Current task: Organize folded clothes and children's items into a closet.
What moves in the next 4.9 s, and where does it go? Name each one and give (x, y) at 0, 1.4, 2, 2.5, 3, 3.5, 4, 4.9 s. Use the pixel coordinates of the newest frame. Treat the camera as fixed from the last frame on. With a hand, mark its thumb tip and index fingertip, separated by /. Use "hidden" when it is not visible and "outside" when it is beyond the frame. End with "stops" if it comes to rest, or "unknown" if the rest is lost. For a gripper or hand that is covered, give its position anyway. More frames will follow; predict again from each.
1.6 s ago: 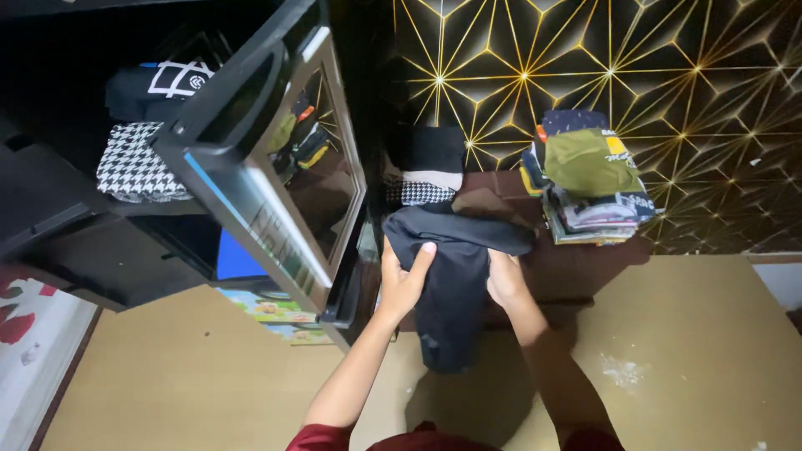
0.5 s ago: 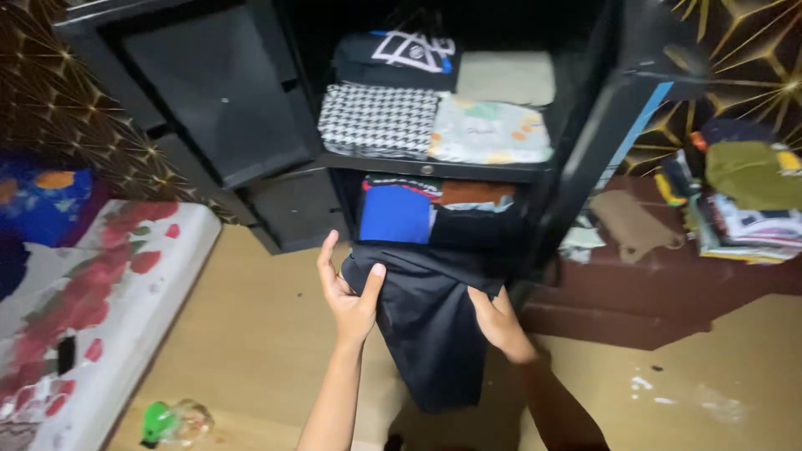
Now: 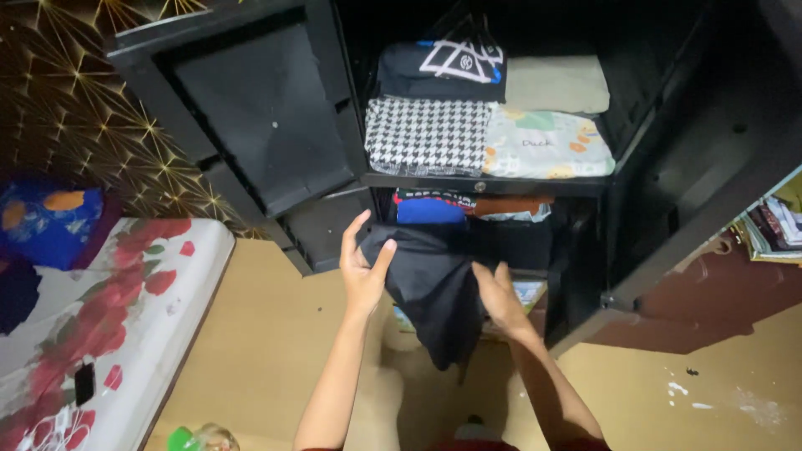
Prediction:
black pants: (434, 283) (474, 151) (476, 142) (462, 128) (455, 160) (479, 174) (467, 191) (409, 209)
left hand: (391, 244)/(367, 214) (435, 102)/(424, 76) (425, 109)/(418, 76) (431, 101)/(424, 69) (398, 163)/(404, 135) (448, 194)/(435, 182) (419, 182)/(410, 188) (367, 139)/(394, 137)
right hand: (477, 263)/(484, 257) (492, 81)/(493, 90) (497, 60)/(513, 38) (516, 67)/(530, 40) (505, 86)/(516, 73) (511, 90)/(521, 76) (504, 105)/(512, 87) (437, 230)/(426, 235)

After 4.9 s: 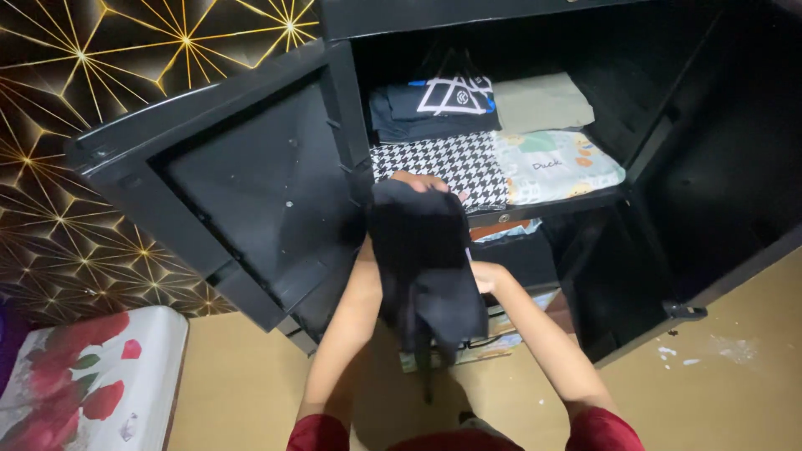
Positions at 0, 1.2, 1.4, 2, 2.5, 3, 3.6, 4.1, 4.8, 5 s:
black pants: (426, 263) (487, 251) (493, 244) (508, 241) (520, 229) (518, 275) (508, 266) (531, 248) (519, 247) (513, 246)
left hand: (391, 202)/(424, 194) (487, 211)/(479, 168) (488, 201)/(456, 186) (462, 185)/(453, 174) (433, 160)/(438, 146) (456, 178)/(464, 157) (501, 182)/(499, 172) (511, 237)/(505, 205) (539, 162)/(527, 135) (535, 161)/(524, 130)
right hand: (444, 272)/(429, 278) (510, 168)/(497, 141) (527, 163)/(522, 139) (565, 189)/(549, 178) (579, 153)/(569, 137) (550, 190)/(544, 188) (524, 199)/(511, 168) (546, 167)/(548, 148) (559, 168)/(555, 135) (541, 192)/(533, 145)

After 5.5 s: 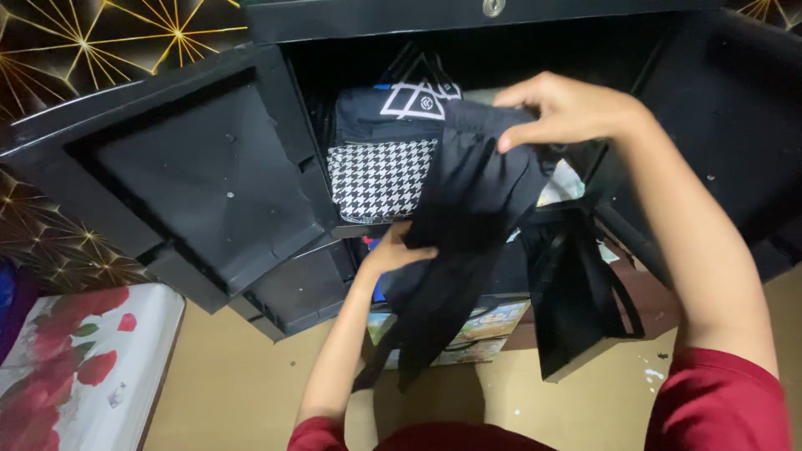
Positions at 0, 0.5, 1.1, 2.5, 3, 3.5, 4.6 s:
black pants: (464, 223) (510, 204) (544, 233) (533, 204) (552, 195) (547, 195) (534, 185)
left hand: (431, 252)/(431, 228) (426, 269)/(429, 248) (457, 261)/(464, 258) (477, 274)/(462, 280) (499, 266)/(485, 257) (489, 238)/(469, 237) (467, 255)/(459, 245)
right hand: (501, 154)/(491, 137) (567, 126)/(557, 109) (626, 143)/(617, 126) (552, 67)/(550, 53) (603, 78)/(593, 58) (631, 60)/(622, 36) (591, 40)/(585, 17)

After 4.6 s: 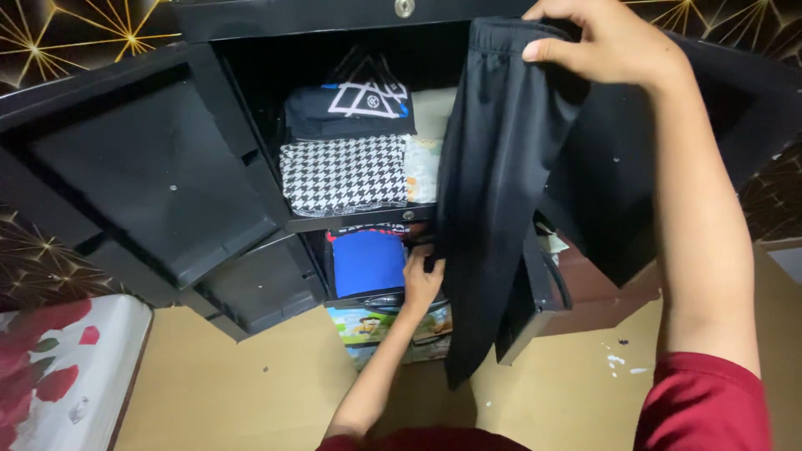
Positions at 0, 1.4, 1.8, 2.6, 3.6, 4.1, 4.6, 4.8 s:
black pants: (495, 188) (479, 182) (469, 177) (506, 184) (492, 194) (455, 276) (412, 221) (400, 223)
left hand: (439, 258)/(431, 249) (440, 230)/(434, 214) (412, 233)/(406, 225) (452, 268)/(456, 246) (453, 249)/(444, 236) (409, 215)/(418, 194) (402, 162)/(405, 138) (392, 163)/(398, 148)
right hand: (530, 51)/(525, 31) (516, 36)/outside (521, 37)/outside (528, 41)/(525, 15) (533, 43)/(529, 20) (536, 332)/(511, 317) (436, 293)/(430, 277) (442, 218)/(444, 210)

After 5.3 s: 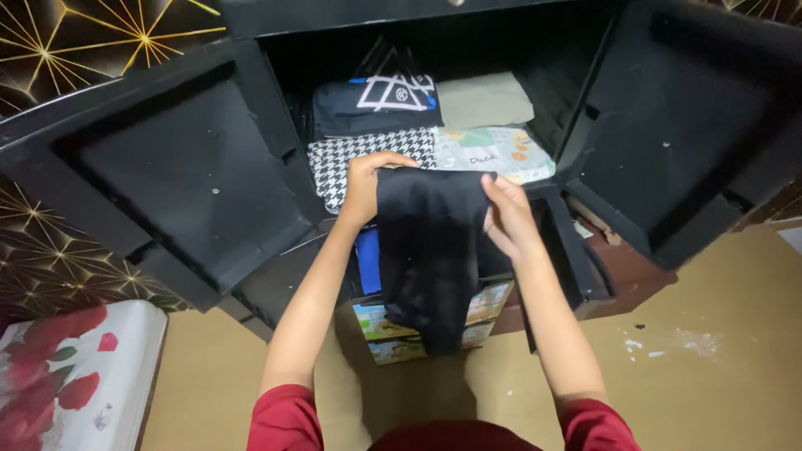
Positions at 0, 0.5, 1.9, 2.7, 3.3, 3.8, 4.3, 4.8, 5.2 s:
black pants: (429, 248) (423, 239) (415, 230) (431, 230) (434, 213) (455, 189) (503, 200) (538, 195) (503, 156)
left hand: (409, 177)/(412, 165) (409, 184)/(414, 167) (394, 174)/(400, 161) (404, 182)/(410, 169) (416, 170)/(414, 163) (440, 139)/(444, 124) (482, 270)/(475, 262) (484, 259)/(488, 263) (415, 189)/(411, 180)
right hand: (484, 178)/(473, 182) (458, 199)/(443, 211) (512, 193)/(439, 187) (444, 192)/(444, 174) (485, 170)/(495, 161) (456, 138)/(468, 127) (504, 139)/(510, 133) (560, 90)/(558, 96) (580, 60)/(576, 71)

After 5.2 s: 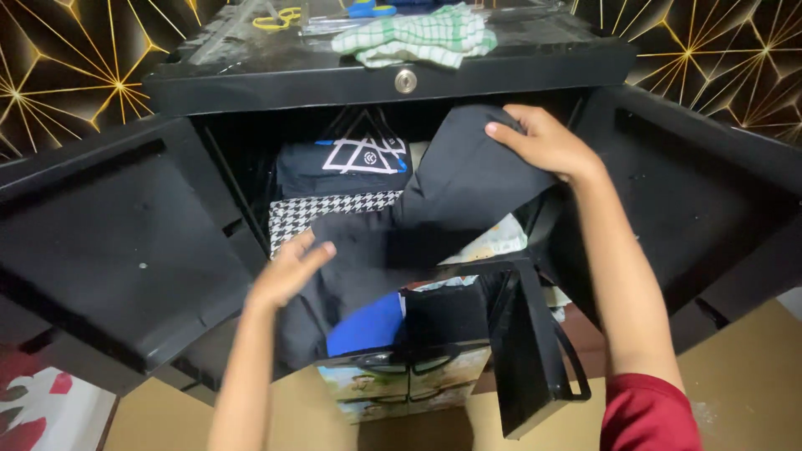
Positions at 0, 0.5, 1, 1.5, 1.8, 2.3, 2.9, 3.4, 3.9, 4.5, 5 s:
black pants: (420, 219) (407, 210) (403, 204) (395, 197) (392, 207) (384, 206) (393, 203) (403, 203) (393, 209) (438, 197) (464, 200)
left hand: (331, 249)/(334, 237) (345, 193)/(326, 175) (344, 191)/(328, 190) (327, 179)/(310, 164) (394, 177)/(392, 172) (379, 203)/(386, 175) (401, 166)/(396, 167) (465, 146)/(458, 145) (445, 166)/(437, 156) (447, 202)/(432, 188) (446, 188)/(438, 188)
right hand: (487, 130)/(488, 138) (490, 171)/(503, 169) (520, 140)/(528, 142) (493, 124)/(503, 120) (447, 136)/(467, 133) (449, 160)/(457, 169) (441, 179)/(446, 164) (451, 189)/(460, 183) (468, 194)/(463, 192) (505, 170)/(508, 165) (500, 155)/(516, 136)

